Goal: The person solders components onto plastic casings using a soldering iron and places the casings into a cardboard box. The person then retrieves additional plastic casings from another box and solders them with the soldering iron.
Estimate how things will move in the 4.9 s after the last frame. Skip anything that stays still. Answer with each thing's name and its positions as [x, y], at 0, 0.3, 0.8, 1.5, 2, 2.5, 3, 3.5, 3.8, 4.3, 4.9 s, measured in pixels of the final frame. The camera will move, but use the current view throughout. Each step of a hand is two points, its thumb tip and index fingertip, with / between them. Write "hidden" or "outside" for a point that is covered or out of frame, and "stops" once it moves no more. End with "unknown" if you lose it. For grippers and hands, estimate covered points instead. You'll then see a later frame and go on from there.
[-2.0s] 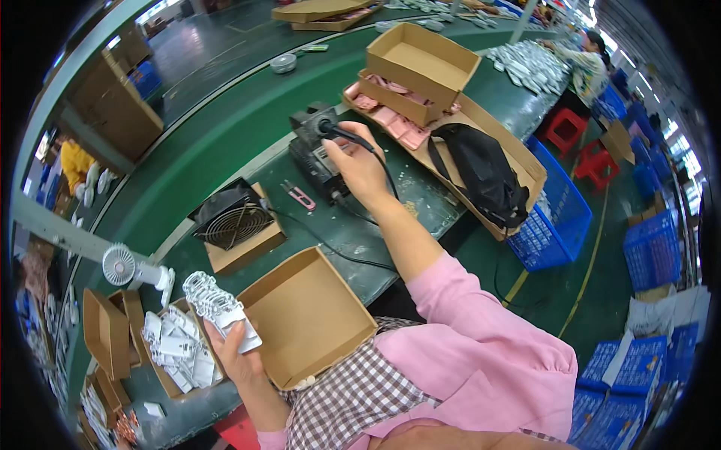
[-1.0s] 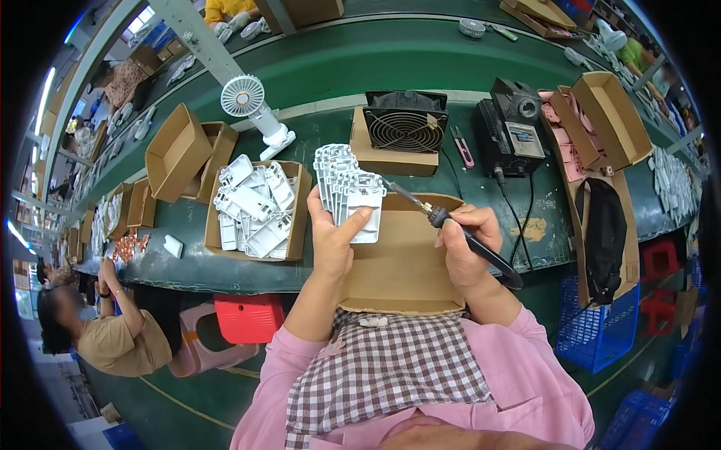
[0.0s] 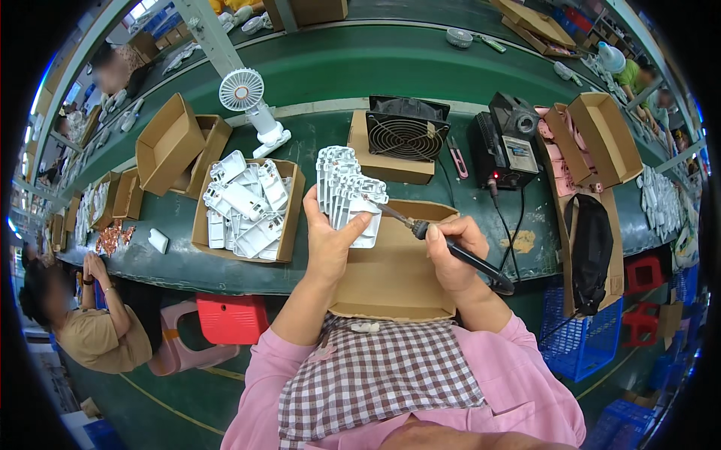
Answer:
white plastic casing: [365, 220] [364, 220] [367, 221] [368, 223] [382, 249] [368, 249] stops
white plastic casing: hidden hidden hidden hidden [361, 219] [363, 218] [363, 218] [367, 216] [366, 215] [371, 247] [396, 262]
right hand: [426, 233]/[438, 232] [425, 231]/[436, 232] [429, 232]/[438, 232] [425, 230]/[435, 231] [439, 241]/[451, 236] [425, 237]/[438, 240] [422, 237]/[437, 241] [423, 235]/[436, 237] [422, 233]/[435, 235] [435, 240]/[448, 237] [416, 234]/[429, 236]

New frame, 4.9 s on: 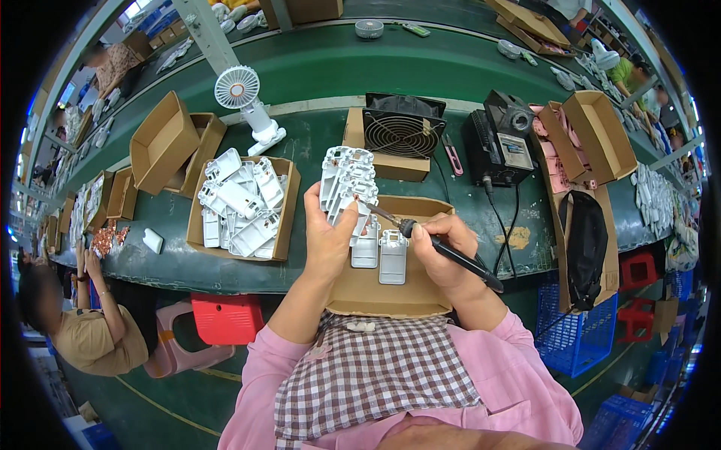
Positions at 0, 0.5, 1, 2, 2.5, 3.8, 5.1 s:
black soldering iron: [415, 232] [422, 232] [416, 229] [413, 229] [437, 230] [443, 231] [413, 234]
left hand: [356, 203]/[333, 183] [360, 206]/[339, 186] [355, 204]/[333, 182] [353, 207]/[331, 185] [340, 209]/[360, 191] [362, 210]/[354, 195] [352, 203]/[347, 193]
right hand: [413, 230]/[426, 232] [422, 229]/[434, 231] [412, 227]/[426, 228] [412, 229]/[426, 231] [436, 233]/[450, 228] [450, 238]/[458, 229] [412, 233]/[425, 235]

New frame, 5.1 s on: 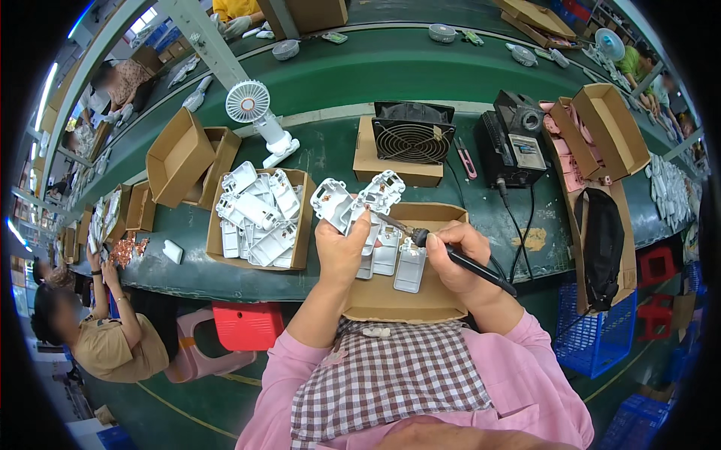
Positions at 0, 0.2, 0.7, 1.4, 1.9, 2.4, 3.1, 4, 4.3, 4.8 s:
black soldering iron: [427, 241] [426, 240] [431, 238] [437, 238] [451, 240] [441, 235] [437, 234] [443, 229] [454, 234] [453, 234]
stack of white plastic casings: [355, 202] [355, 202] [358, 204] [360, 203] [362, 213] [349, 214] [350, 215] [356, 215] [363, 214] [384, 228]
left hand: [367, 212]/[362, 202] [367, 212]/[360, 200] [369, 214]/[365, 203] [370, 216]/[364, 203] [370, 217]/[367, 204] [364, 218]/[355, 204] [364, 218]/[355, 204] [368, 218]/[362, 206] [371, 221]/[363, 209] [388, 217]/[388, 216]
right hand: [426, 240]/[439, 242] [426, 239]/[439, 242] [432, 237]/[443, 239] [438, 238]/[448, 240] [458, 242]/[466, 238] [444, 231]/[453, 236] [438, 230]/[449, 235] [443, 225]/[450, 230] [460, 227]/[466, 236] [465, 228]/[467, 238]

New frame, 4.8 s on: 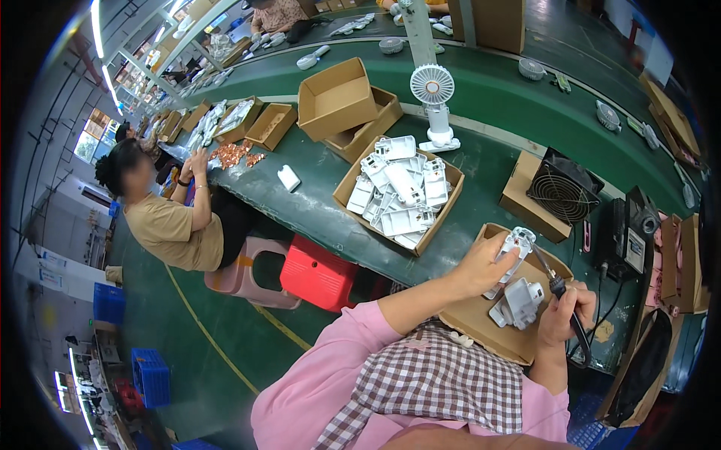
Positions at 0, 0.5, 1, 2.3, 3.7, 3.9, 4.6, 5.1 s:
black soldering iron: [560, 290] [553, 288] [554, 290] [543, 285] [559, 287] stops
stack of white plastic casings: [509, 256] [508, 249] [510, 252] [499, 249] [503, 272] stops
left hand: [516, 249]/[514, 248] [509, 244]/[507, 234] [509, 244]/[507, 238] [502, 242]/[505, 240] [500, 330]/[532, 293] [482, 377]/[520, 342] [394, 425]/[385, 414] outside
right hand: [571, 290]/[567, 300] [563, 287]/[564, 295] [562, 289]/[563, 298] [546, 281]/[555, 290] [565, 284]/[567, 293] stops

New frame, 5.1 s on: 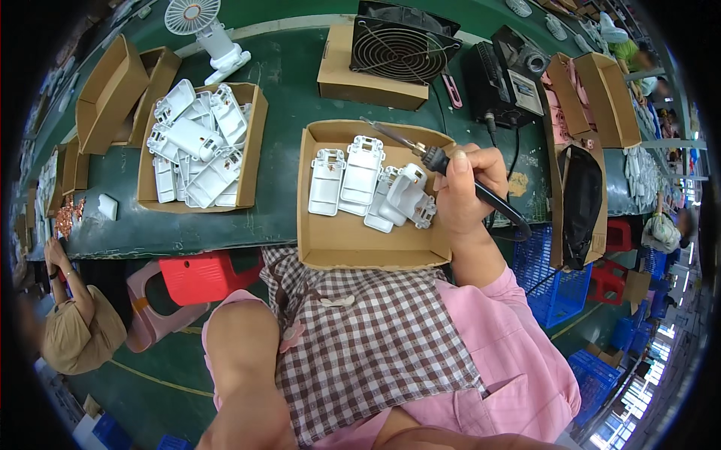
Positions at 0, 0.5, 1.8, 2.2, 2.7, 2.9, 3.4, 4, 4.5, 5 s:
stack of white plastic casings: [195, 142] [195, 142] [199, 152] [200, 155] [196, 174] [184, 164] [153, 169] [340, 128] stops
left hand: outside [175, 219]/[139, 203] [209, 182]/[194, 172] [220, 179]/[195, 169] [181, 182]/[195, 158] [173, 191]/[190, 163] [180, 190]/[169, 155] [360, 148]/[345, 122] stops
right hand: [455, 157]/[460, 166] [460, 157]/[466, 169] [445, 152]/[454, 163] [446, 154]/[454, 165] [450, 155]/[458, 166] [450, 155]/[458, 166] [454, 156]/[463, 167] [448, 174]/[455, 176] [439, 162]/[445, 171] [434, 163]/[441, 170]

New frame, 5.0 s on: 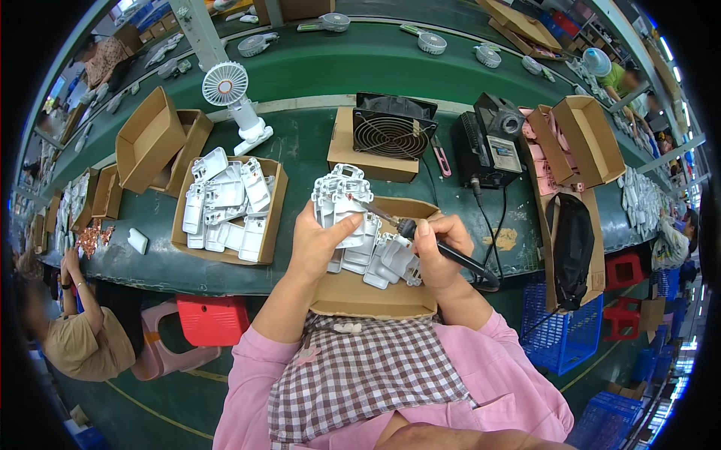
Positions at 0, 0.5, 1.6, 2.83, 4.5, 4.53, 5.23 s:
black soldering iron: [415, 232] [416, 232] [430, 234] [403, 233] [409, 233] [406, 232] [399, 232]
left hand: [358, 216]/[346, 196] [360, 218]/[349, 197] [353, 213]/[344, 191] [340, 209]/[336, 189] [340, 206]/[339, 188] stops
right hand: [417, 227]/[424, 233] [419, 227]/[426, 233] [441, 234]/[444, 233] [405, 228]/[416, 232] [414, 230]/[425, 234] [412, 230]/[423, 234] [399, 227]/[411, 232]

